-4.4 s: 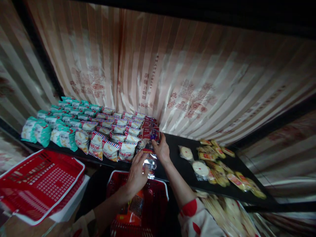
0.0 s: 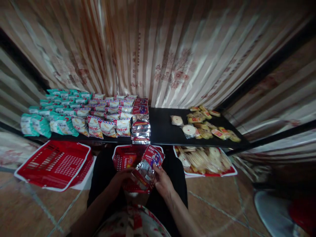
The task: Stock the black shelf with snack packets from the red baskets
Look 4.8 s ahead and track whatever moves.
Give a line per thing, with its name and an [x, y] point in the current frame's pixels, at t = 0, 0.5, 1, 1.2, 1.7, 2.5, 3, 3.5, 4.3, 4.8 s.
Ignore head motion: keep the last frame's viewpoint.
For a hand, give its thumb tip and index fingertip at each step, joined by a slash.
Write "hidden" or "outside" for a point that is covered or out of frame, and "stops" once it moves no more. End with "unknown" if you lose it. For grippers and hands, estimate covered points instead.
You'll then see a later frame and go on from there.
red and purple foil snack packet: [149, 166] [155, 160] [168, 138] [166, 121] [145, 104] [140, 103] stops
left hand: [132, 175]/[136, 171] [151, 165]/[149, 166] [147, 134]/[149, 129] [150, 127]/[149, 118] [150, 130]/[149, 121] [150, 127]/[149, 120] [150, 127]/[149, 120] [149, 126]/[149, 118] [135, 166]/[135, 163] unknown
right hand: [152, 164]/[152, 164] [160, 163]/[159, 158] [172, 139]/[174, 138] [169, 119]/[171, 119] [147, 101]/[148, 100] [145, 101]/[144, 99] [145, 100]/[145, 99] unknown

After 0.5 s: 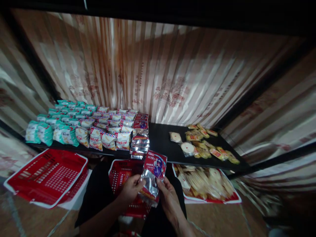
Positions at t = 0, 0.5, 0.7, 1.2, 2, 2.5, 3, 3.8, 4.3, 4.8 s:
red and purple foil snack packet: [152, 176] [165, 154] [164, 137] [145, 119] [141, 118] stops
left hand: [147, 182]/[146, 183] [145, 149]/[148, 144] [149, 142]/[148, 133] [149, 144]/[148, 136] [149, 142]/[148, 135] [149, 142]/[148, 134] [148, 141]/[148, 133] [131, 184]/[132, 180] unknown
right hand: [157, 180]/[156, 174] [169, 156]/[171, 154] [166, 135]/[168, 136] [147, 117]/[148, 116] [145, 116]/[145, 115] [145, 115]/[145, 115] unknown

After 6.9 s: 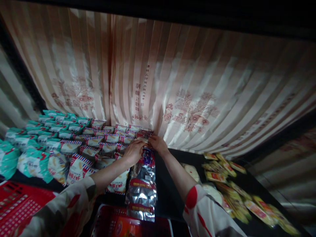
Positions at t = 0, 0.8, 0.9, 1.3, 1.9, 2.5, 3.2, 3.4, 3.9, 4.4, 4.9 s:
red and purple foil snack packet: [147, 159] [146, 161] [146, 161] [156, 176] [155, 146] [147, 147] [143, 143] stops
red and purple foil snack packet: [144, 138] [146, 143] [146, 143] [145, 144] [141, 139] hidden hidden hidden hidden hidden hidden
left hand: [142, 147]/[148, 146] [140, 147]/[146, 147] [140, 147]/[146, 147] [139, 148]/[146, 148] [140, 151]/[143, 153] [133, 145]/[138, 144] [143, 161]/[147, 152] [142, 161]/[147, 154] [143, 162]/[145, 159] [149, 174]/[152, 165] [155, 184]/[151, 167]
right hand: [149, 139]/[148, 140] [153, 159]/[155, 163] [154, 159]/[155, 163] [168, 175]/[170, 182] [166, 138]/[167, 142] [152, 139]/[153, 139] [149, 141]/[148, 141] [149, 144]/[149, 145] [137, 141]/[137, 139] [138, 143]/[139, 141] [139, 145]/[140, 140]

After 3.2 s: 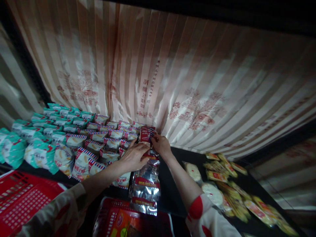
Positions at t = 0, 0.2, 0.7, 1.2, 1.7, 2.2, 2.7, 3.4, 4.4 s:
orange snack packet: [129, 227] [129, 227] [129, 227] [129, 227] [129, 227] [129, 227] [129, 227] [129, 227] outside
left hand: [148, 158]/[151, 149] [147, 158]/[151, 151] [147, 159]/[149, 156] [154, 171]/[157, 162] [159, 181]/[155, 164] [157, 181]/[155, 165] [156, 181]/[154, 165] [152, 179]/[152, 164] outside
right hand: [153, 138]/[152, 139] [153, 141]/[153, 142] [142, 138]/[141, 136] [142, 140]/[143, 138] [143, 141]/[144, 137] [142, 142]/[141, 136] [141, 144]/[141, 138] [148, 138]/[148, 134] outside

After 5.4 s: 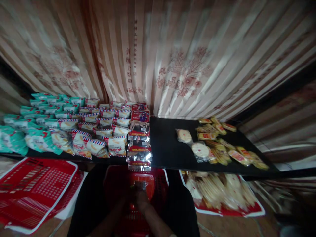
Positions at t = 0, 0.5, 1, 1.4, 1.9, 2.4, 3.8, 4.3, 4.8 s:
orange snack packet: [131, 212] [126, 228] outside [131, 229] [132, 227] [148, 231] [180, 149] [165, 125] [160, 125]

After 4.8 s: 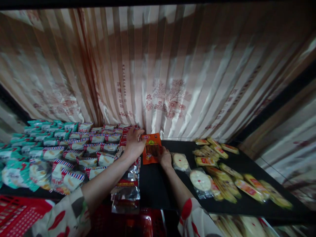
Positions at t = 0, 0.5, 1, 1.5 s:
left hand: [142, 138]/[144, 132] [138, 143]/[134, 136] [136, 151]/[136, 144] [136, 152]/[135, 144]
right hand: [159, 151]/[160, 147] [149, 131]/[147, 127] unknown

